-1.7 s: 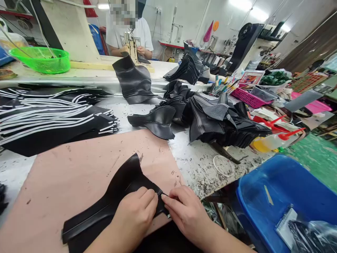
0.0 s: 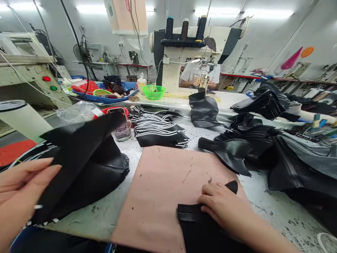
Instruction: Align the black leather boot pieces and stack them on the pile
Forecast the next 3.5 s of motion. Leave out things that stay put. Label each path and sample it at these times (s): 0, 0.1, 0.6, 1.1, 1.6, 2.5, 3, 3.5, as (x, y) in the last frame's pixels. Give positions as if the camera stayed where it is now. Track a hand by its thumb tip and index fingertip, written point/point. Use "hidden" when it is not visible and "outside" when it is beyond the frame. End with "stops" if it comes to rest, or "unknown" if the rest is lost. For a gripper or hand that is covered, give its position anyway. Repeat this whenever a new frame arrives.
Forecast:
joined black leather side panel: (205, 225) (218, 218) stops
large black leather boot vamp: hidden (121, 147) (190, 163) (196, 162) (192, 167) (190, 171) stops
white tape backing strip: hidden hidden (185, 188) (205, 186) (200, 193) (183, 204) (275, 190) hidden
right hand: (199, 204)/(196, 206) (197, 201)/(190, 175) (212, 153)/(219, 134) (169, 193)/(167, 196) (169, 203)/(168, 209) (185, 189)/(183, 192) (277, 177)/(298, 191) (203, 226)/(195, 213)

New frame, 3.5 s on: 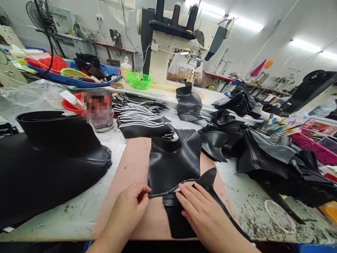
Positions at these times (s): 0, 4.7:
joined black leather side panel: (203, 200) (212, 177)
right hand: (188, 211)/(181, 201) (209, 181)/(211, 185)

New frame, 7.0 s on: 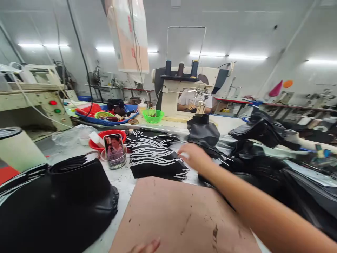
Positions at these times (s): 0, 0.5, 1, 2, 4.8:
taped black leather side piece: (155, 163) (156, 170) outside outside hidden
bunch of black leather pieces: hidden hidden hidden (263, 177) (259, 201)
right hand: (182, 154)/(180, 154) (149, 177)/(147, 175) outside outside (234, 152)/(243, 150)

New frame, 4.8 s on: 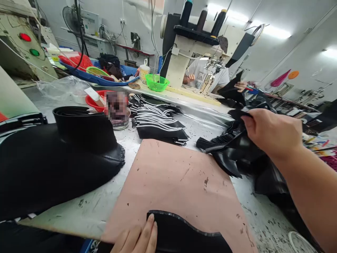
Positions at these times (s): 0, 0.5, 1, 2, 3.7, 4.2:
curved black leather heel piece: (247, 144) (219, 147) (190, 151) (182, 162) hidden (230, 152)
curved black leather heel piece: hidden hidden hidden (256, 152) (230, 150) (282, 177)
bunch of black leather pieces: (261, 151) (267, 148) (274, 144) (292, 130) hidden hidden

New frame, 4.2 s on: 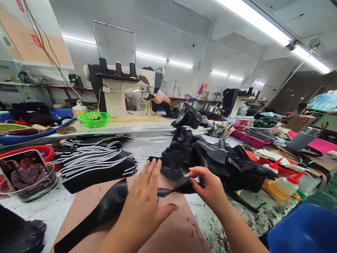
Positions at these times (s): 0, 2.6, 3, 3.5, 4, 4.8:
curved black leather heel piece: (179, 186) outside outside outside outside outside
right hand: (192, 177)/(189, 176) outside outside outside (142, 242)/(150, 249) (159, 250)/(157, 213)

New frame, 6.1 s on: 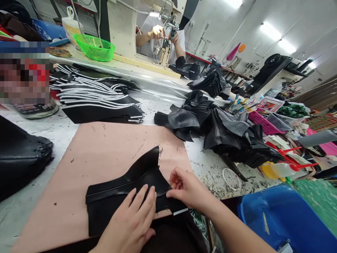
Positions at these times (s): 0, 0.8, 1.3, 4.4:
taped black leather side piece: (113, 216) (116, 206) (111, 208) hidden
curved black leather heel piece: (140, 179) (146, 168) (144, 169) (170, 179)
large black leather boot vamp: (18, 155) hidden hidden (130, 151)
left hand: (159, 223)/(158, 197) (171, 201)/(166, 198) (162, 203)/(166, 190) (85, 182)/(96, 172)
right hand: (169, 195)/(172, 185) (175, 192)/(170, 187) (177, 195)/(170, 186) (80, 212)/(92, 206)

